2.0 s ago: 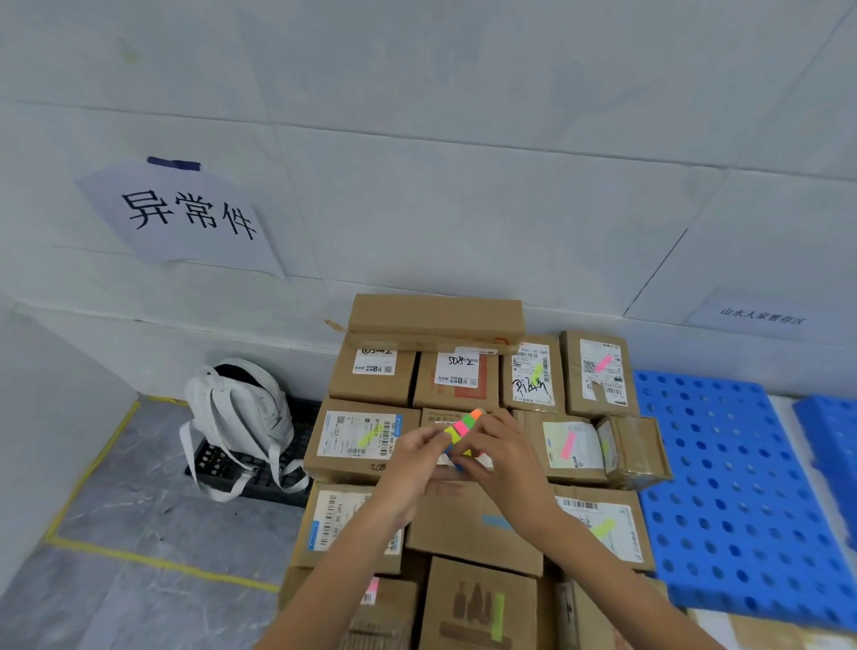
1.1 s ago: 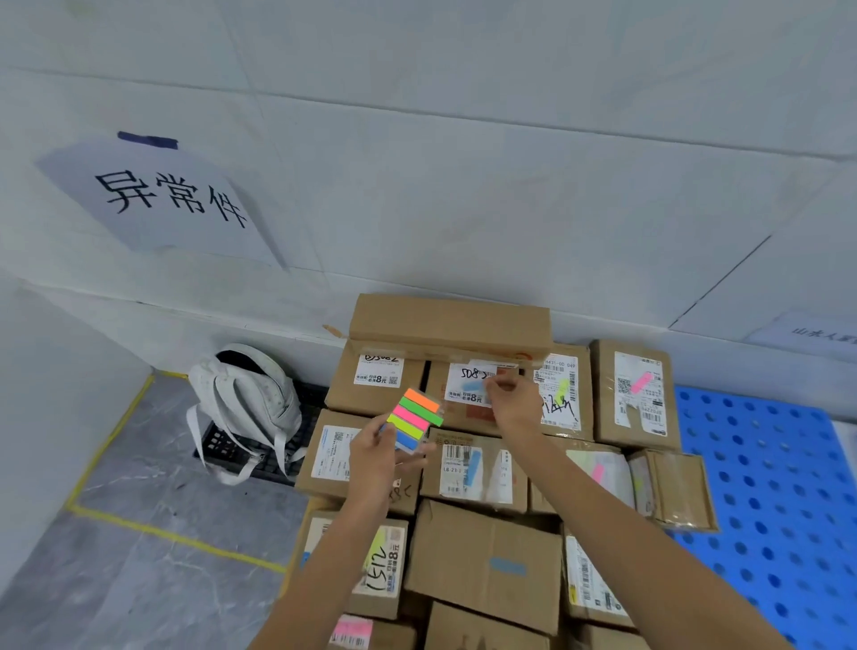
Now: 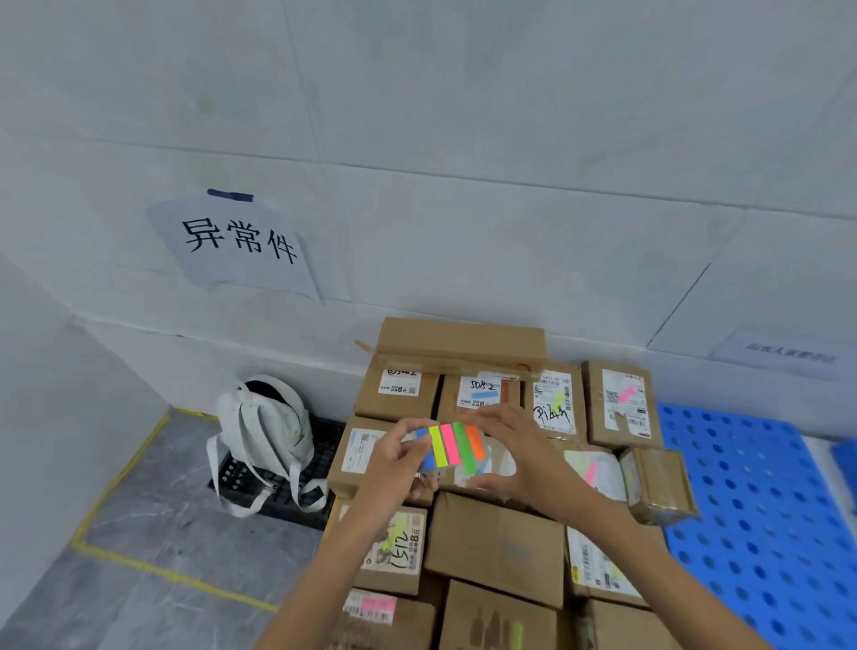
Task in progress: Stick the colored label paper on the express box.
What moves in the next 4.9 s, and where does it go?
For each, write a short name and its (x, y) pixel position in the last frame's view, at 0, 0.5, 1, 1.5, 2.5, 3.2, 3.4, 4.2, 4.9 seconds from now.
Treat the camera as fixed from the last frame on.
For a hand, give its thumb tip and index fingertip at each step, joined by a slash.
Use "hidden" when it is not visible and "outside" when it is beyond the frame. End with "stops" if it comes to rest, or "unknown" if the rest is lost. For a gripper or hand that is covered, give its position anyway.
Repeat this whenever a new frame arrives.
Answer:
multicolored sticky label pad: (451, 445) (483, 470) (494, 484) (497, 485) (500, 491) (447, 459) (406, 425) (354, 415) (385, 332)
yellow sticky label: hidden hidden hidden hidden hidden hidden (414, 444) (401, 383) (406, 381)
left hand: (433, 437)/(441, 430) (465, 456)/(472, 447) (474, 473)/(483, 463) (476, 474)/(485, 463) (487, 473)/(495, 451) (429, 451)/(432, 433) (382, 423)/(384, 410) (334, 412)/(331, 406) (367, 336)/(374, 334)
right hand: (463, 480)/(459, 415) (491, 501)/(484, 435) (502, 508)/(492, 453) (507, 509)/(499, 452) (490, 487)/(479, 455) (447, 476)/(453, 472) (427, 444)/(431, 445) (410, 379)/(423, 380) (560, 375)/(568, 356)

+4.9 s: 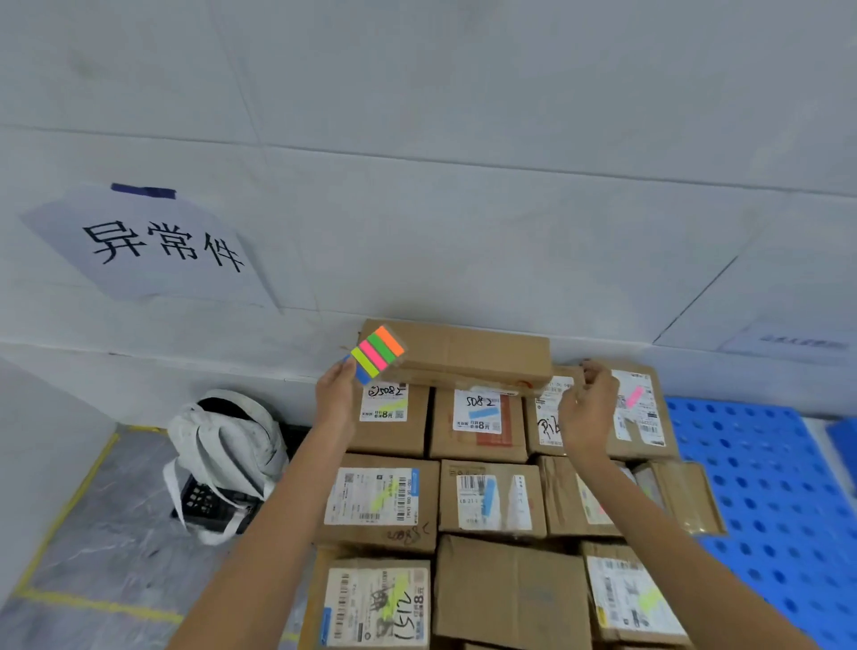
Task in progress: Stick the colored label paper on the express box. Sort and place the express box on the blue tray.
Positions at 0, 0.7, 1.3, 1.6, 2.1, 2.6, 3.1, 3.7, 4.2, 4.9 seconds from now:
multicolored sticky label pad: (374, 354) (392, 374) (378, 460) (399, 503) (450, 504) (545, 547) (567, 557) (498, 528) (490, 537) (609, 579)
pink sticky label: hidden hidden hidden hidden hidden hidden (539, 515) (547, 527) (546, 522) (494, 511)
long narrow cardboard box: (457, 357) (491, 390) (489, 509) (501, 544) (493, 568) stops
left hand: (353, 361)/(360, 357) (368, 374)/(383, 377) (352, 471)/(369, 477) (383, 510)/(390, 512) (434, 519)/(434, 507) (551, 568)/(553, 564) (565, 577)/(573, 582) (489, 542)/(486, 533) (479, 552)/(471, 543) (609, 579)/(613, 583)
right hand: (576, 391)/(583, 369) (620, 404)/(617, 380) (638, 521)/(637, 504) (645, 553)/(643, 535) (623, 530)/(611, 503) (564, 570)/(568, 542) (592, 590)/(602, 585) (599, 573)/(604, 581) (552, 576)/(575, 552) (673, 607)/(656, 606)

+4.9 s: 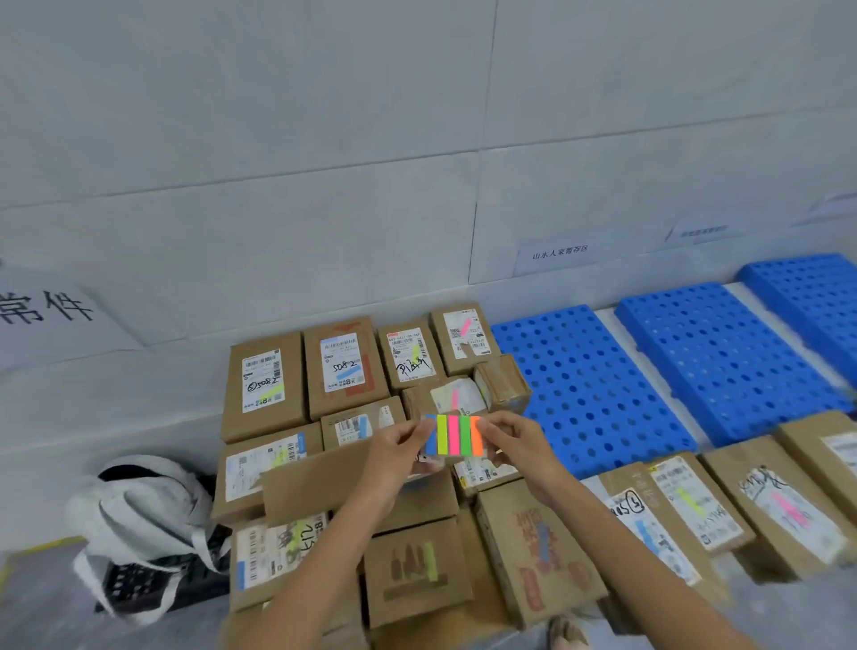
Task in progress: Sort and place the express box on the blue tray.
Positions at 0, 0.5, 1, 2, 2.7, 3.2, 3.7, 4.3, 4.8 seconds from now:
multicolored sticky label pad: (454, 436) (669, 386) (699, 414) (687, 417) stops
pink sticky label: (392, 445) (362, 451) (362, 451) (416, 440) (540, 332) (615, 297) (585, 301) (577, 297) (577, 297)
long narrow cardboard box: (359, 476) (359, 476) (359, 476) (391, 458) (511, 341) (597, 308) (566, 309) (552, 308) (552, 308)
small taped box with yellow label: (502, 383) (502, 383) (502, 383) (502, 383) (502, 383) hidden hidden (517, 377) (569, 359)
left hand: (429, 420)/(438, 425) (629, 390)/(644, 399) (634, 416)/(649, 421) (331, 498)/(295, 482) (429, 363)/(425, 341) (556, 318)/(553, 304) (539, 327)/(531, 313) (519, 370)/(504, 358) (570, 372)/(583, 347)
right hand: (479, 425)/(473, 431) (714, 395)/(717, 399) (742, 413)/(742, 409) (492, 444)/(477, 418) (618, 347)/(615, 313) (681, 304)/(670, 287) (636, 318)/(633, 286) (580, 351)/(566, 343) (589, 354)/(601, 326)

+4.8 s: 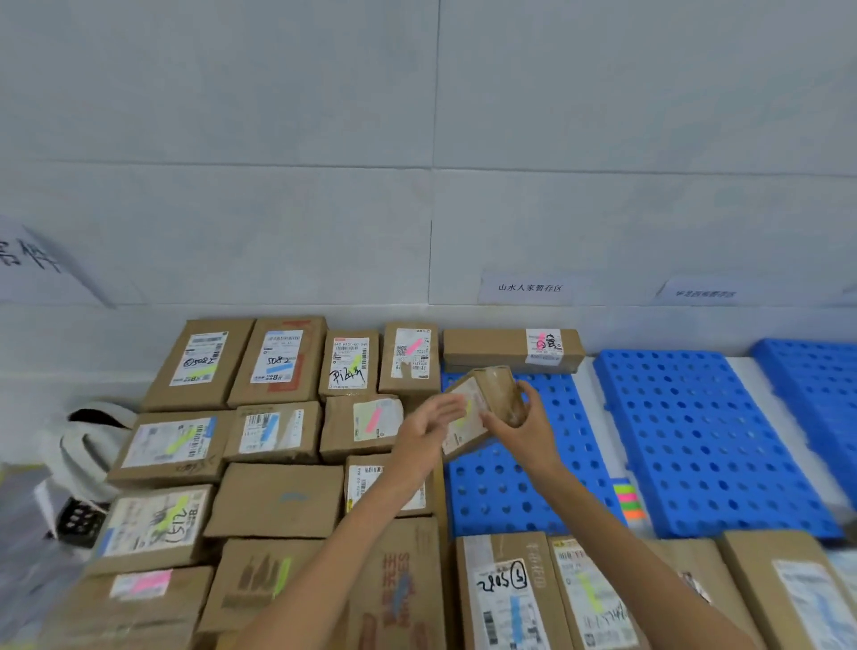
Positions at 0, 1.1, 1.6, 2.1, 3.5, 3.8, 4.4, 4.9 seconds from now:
small taped box with yellow label: (478, 409) (691, 404) (668, 379) (654, 367) stops
white-taped box with blue label: (509, 594) (509, 594) (509, 594) (509, 594) (509, 625) (557, 559) (842, 462) outside
left hand: (443, 423)/(464, 400) (682, 417)/(676, 404) (680, 396)/(672, 381) (666, 379)/(660, 365) outside/(492, 623) (541, 627)/(555, 575) outside outside
right hand: (481, 410)/(515, 382) (734, 415)/(722, 407) (708, 401)/(703, 385) (747, 386)/(732, 367) outside/(561, 641) (669, 648)/(648, 603) outside outside

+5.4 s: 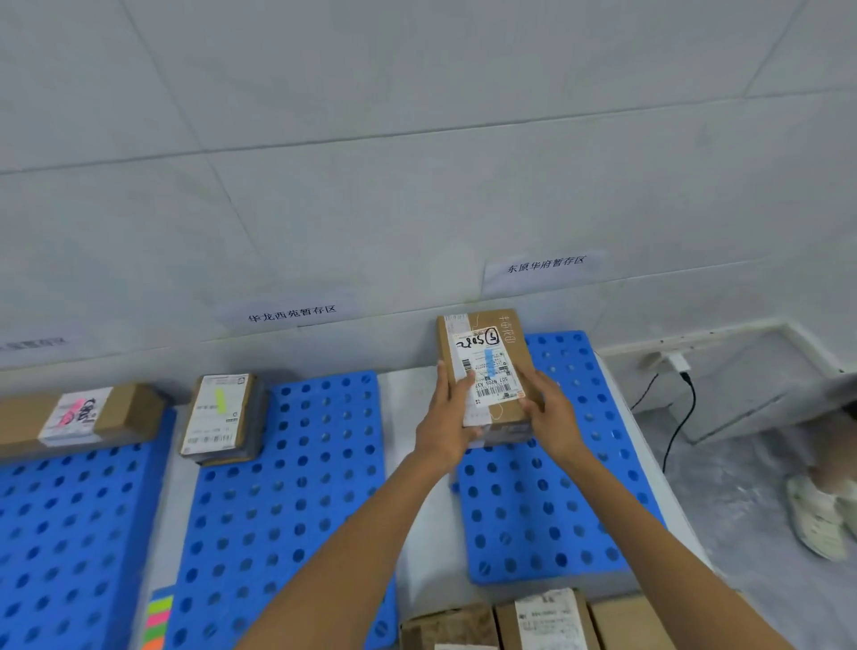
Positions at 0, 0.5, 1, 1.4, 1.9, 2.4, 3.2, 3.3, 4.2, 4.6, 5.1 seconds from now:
white-taped box with blue label: (486, 371) (504, 352) (487, 358) stops
small box with yellow label and handwriting: outside outside outside outside outside outside (284, 431) (275, 412) (281, 392) stops
left hand: (475, 431)/(471, 369) (360, 426)/(364, 384) outside outside outside outside (187, 464)/(201, 412) (198, 461)/(211, 408) outside outside outside
right hand: (528, 402)/(518, 364) (510, 389)/(522, 355) outside outside outside outside (288, 475)/(284, 435) (274, 438)/(269, 409) outside outside outside

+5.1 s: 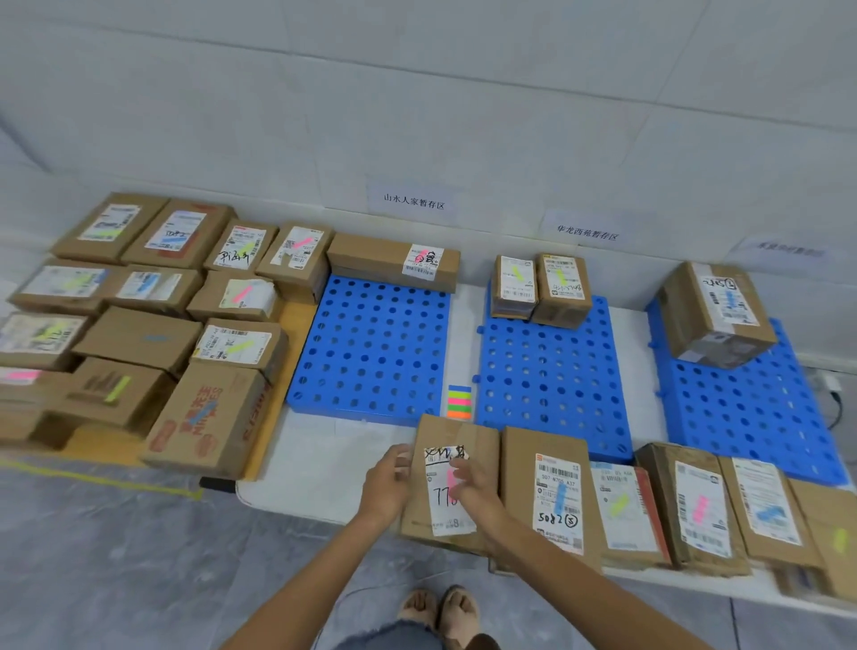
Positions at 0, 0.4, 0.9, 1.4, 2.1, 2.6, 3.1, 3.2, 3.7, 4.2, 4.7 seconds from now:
box marked 7786 with pink label: (451, 482) (448, 481) (431, 426) (363, 336) (338, 292) (319, 274) (329, 296) stops
box marked 5082 with blue label: (550, 501) (550, 501) (550, 501) (550, 501) (550, 501) (550, 501) (522, 484) (522, 493) (522, 474) (634, 365) (822, 369)
left hand: (401, 471)/(413, 452) (430, 486)/(423, 457) (402, 430)/(406, 399) (331, 338)/(332, 314) (310, 289)/(309, 267) (330, 306)/(340, 290) (501, 448)/(506, 424) (530, 494)/(522, 459) (517, 480)/(514, 442) (627, 380)/(642, 340) (849, 387)/outside
right hand: (456, 497)/(449, 469) (462, 490)/(454, 473) (478, 428)/(467, 403) (394, 347)/(396, 315) (364, 308)/(357, 272) (408, 306)/(403, 300) (595, 454)/(582, 453) (596, 503)/(583, 489) (607, 495)/(589, 470) (730, 411)/(731, 373) outside

